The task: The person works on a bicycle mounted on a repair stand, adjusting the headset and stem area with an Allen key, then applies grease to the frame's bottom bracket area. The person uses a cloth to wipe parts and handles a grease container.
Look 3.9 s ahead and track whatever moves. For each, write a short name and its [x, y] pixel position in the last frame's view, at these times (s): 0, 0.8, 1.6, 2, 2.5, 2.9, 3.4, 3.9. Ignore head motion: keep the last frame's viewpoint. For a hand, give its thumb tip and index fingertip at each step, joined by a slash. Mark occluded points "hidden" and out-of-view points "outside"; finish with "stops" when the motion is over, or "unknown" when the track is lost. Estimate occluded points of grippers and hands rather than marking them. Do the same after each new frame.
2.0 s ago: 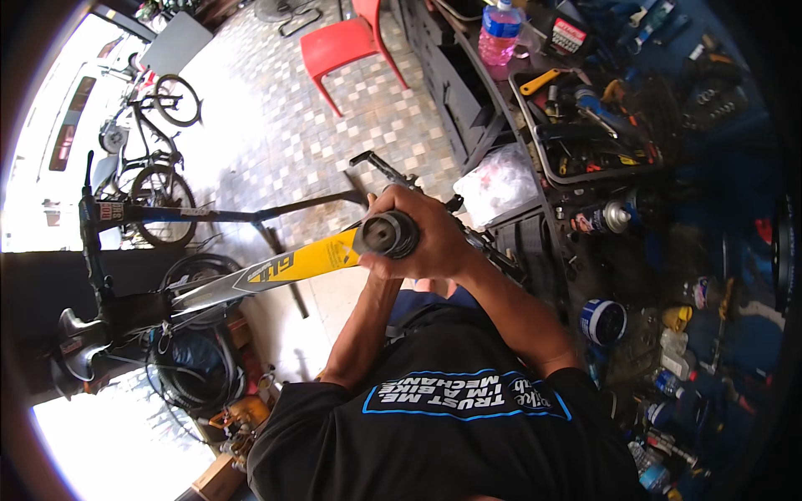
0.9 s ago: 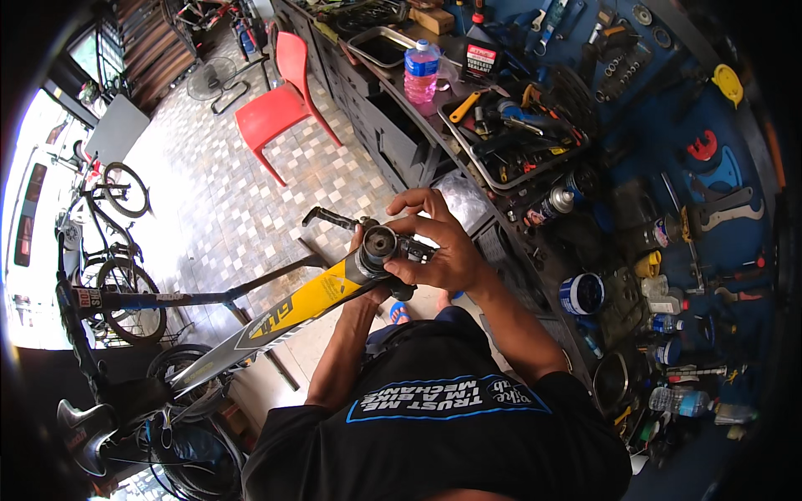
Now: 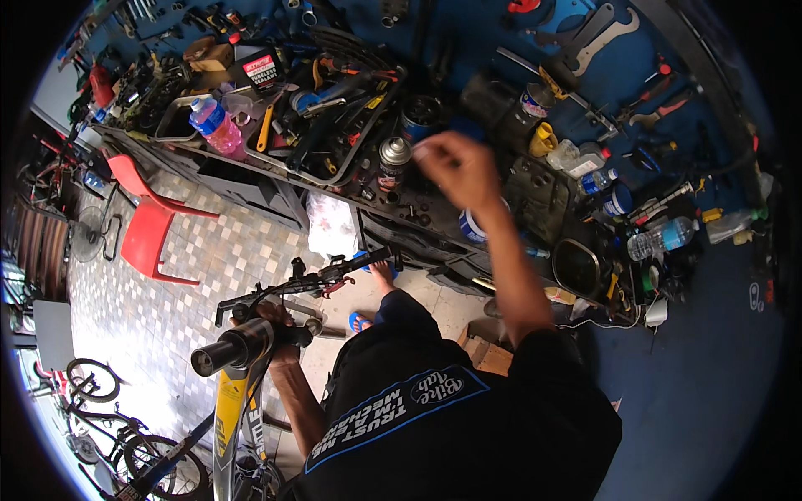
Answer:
blue and white grease tub: [475, 225] [475, 225] [475, 225] [475, 225] [475, 225] [475, 225] [486, 212] [512, 234]
black headset spacer ring: hidden [436, 134] [239, 338] [246, 322] [236, 335] [237, 329] [246, 331] [246, 331]
left hand: [234, 315]/[265, 314] [243, 320]/[258, 307] [239, 307]/[265, 280] [238, 304]/[258, 285] [252, 312]/[248, 284] [253, 325]/[260, 303] [235, 307]/[264, 309] [232, 307]/[263, 310]
right hand: [401, 183]/[400, 167] [442, 154]/[445, 146] [254, 350]/[214, 321] [266, 341]/[234, 306] [253, 354]/[222, 314] [263, 351]/[223, 303] [475, 236]/[501, 188] [508, 256]/[532, 213]

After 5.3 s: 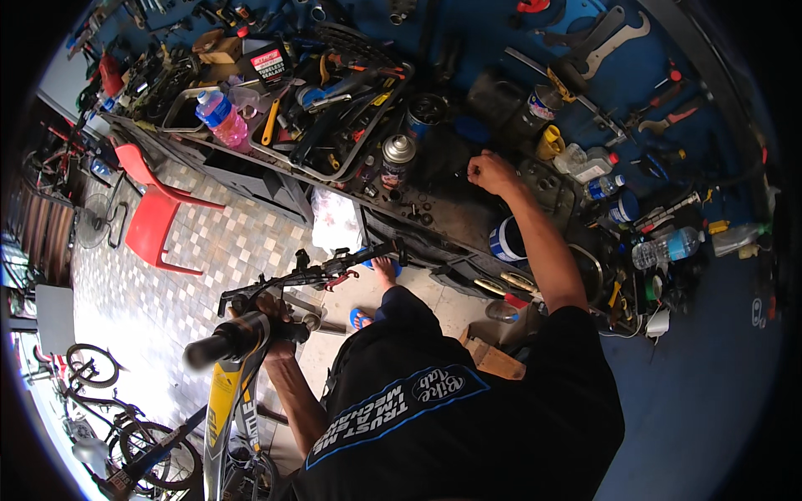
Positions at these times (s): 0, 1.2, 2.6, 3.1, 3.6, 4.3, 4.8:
black headset spacer ring: hidden [465, 170] [373, 197] [279, 247] [274, 252] [216, 333] [212, 334]
left hand: [225, 313]/[261, 311] [229, 309]/[263, 309] [249, 309]/[265, 303] [257, 302]/[266, 296] [257, 302]/[264, 296] [238, 302]/[256, 279] [239, 301]/[261, 281]
right hand: [473, 181]/[474, 175] [467, 179]/[464, 165] [385, 219]/[353, 194] [299, 268]/[238, 244] [293, 276]/[242, 263] [230, 343]/[188, 348] [229, 359]/[185, 342]

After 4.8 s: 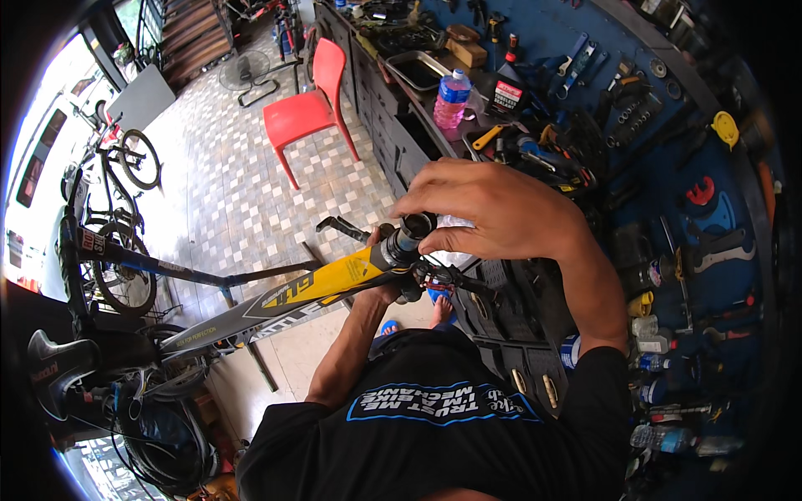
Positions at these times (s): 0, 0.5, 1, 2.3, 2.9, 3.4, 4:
black headset spacer ring: [417, 225] [422, 222] [401, 243] [397, 244] [399, 243] stops
right hand: [427, 252]/[403, 208] [418, 264]/[425, 202] [443, 268]/[421, 171] [418, 256]/[428, 216] [422, 256]/[421, 211] [432, 255]/[417, 218] [428, 255]/[426, 217]

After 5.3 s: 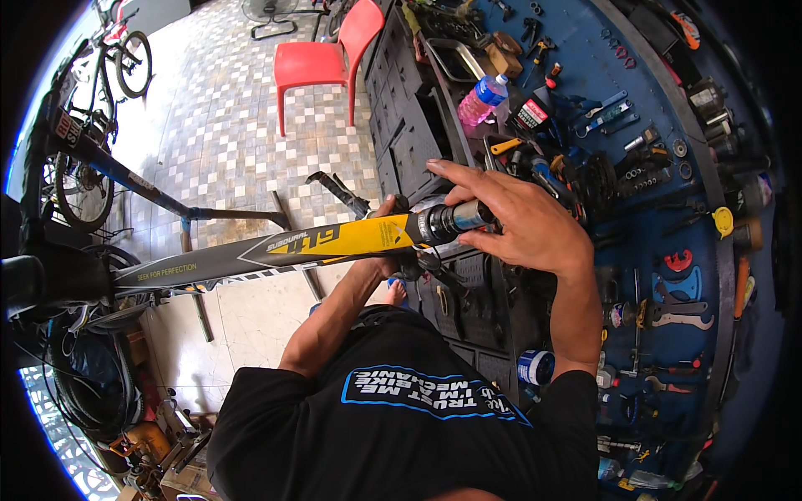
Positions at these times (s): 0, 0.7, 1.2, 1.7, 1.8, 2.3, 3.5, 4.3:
black headset spacer ring: [447, 220] [517, 203] [489, 209] [487, 211] [486, 212] [478, 213] [442, 222] [436, 225]
left hand: [389, 194]/[427, 207] [386, 194]/[425, 212] [386, 195]/[417, 212] [389, 196]/[411, 212] [388, 195]/[412, 212] [385, 195]/[417, 212] [387, 196]/[420, 211] [388, 196]/[413, 207]
right hand: [470, 241]/[437, 161] [532, 226]/[523, 188] [503, 200]/[491, 192] [487, 199]/[479, 191] [487, 200]/[478, 191] [481, 240]/[468, 176] [449, 252]/[457, 162] [473, 255]/[481, 164]

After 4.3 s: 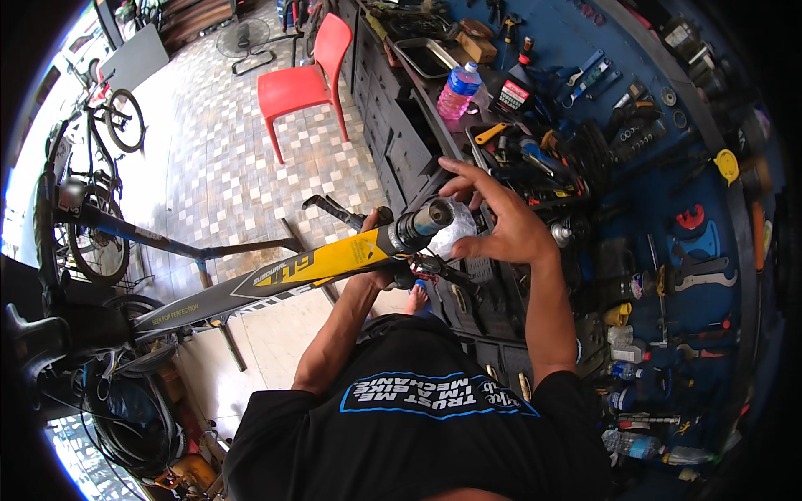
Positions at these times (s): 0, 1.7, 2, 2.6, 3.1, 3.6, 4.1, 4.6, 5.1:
black headset spacer ring: hidden hidden hidden hidden hidden [567, 267] [522, 238] [433, 217] [418, 224]
left hand: [374, 208]/[399, 215] [377, 212]/[410, 222] [364, 214]/[392, 221] [348, 217]/[384, 228] [355, 213]/[383, 224] [362, 215]/[385, 227] [360, 215]/[384, 228] [366, 210]/[397, 214] [366, 210]/[405, 211]
right hand: [451, 256]/[445, 162] [484, 236]/[482, 231] [468, 219]/[461, 218] [462, 284]/[457, 270] [554, 315]/[557, 311] [565, 282]/[571, 277] [524, 262]/[529, 217] [444, 235]/[431, 195] [434, 249]/[418, 198]

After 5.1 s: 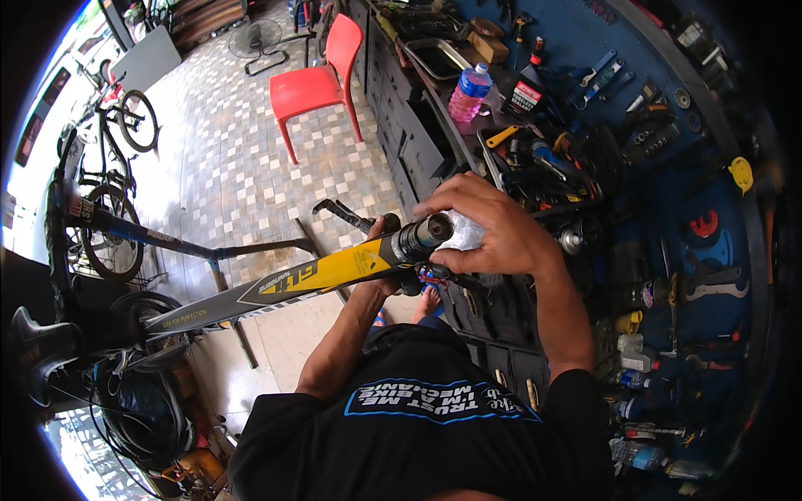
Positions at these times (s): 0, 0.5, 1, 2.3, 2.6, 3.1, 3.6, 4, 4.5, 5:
black handlebar with stem: [416, 257] [416, 257] [416, 257] [452, 208] [485, 194] [590, 179] [618, 250] [615, 327] [574, 290] [534, 205]
left hand: [375, 216]/[415, 217] [370, 214]/[409, 219] [362, 225]/[393, 252] [376, 221]/[396, 237] [383, 217]/[402, 236] [388, 212]/[411, 232] [398, 235]/[408, 243] [394, 212]/[414, 228] [390, 210]/[414, 226] unknown
right hand: [439, 259]/[423, 208] [481, 234]/[462, 159] [415, 233]/[421, 250] [443, 222]/[431, 219] [481, 193]/[465, 176] [583, 193]/[574, 173] [595, 252]/[609, 206] [585, 340]/[596, 304] [560, 303]/[566, 269] [518, 226]/[512, 189]

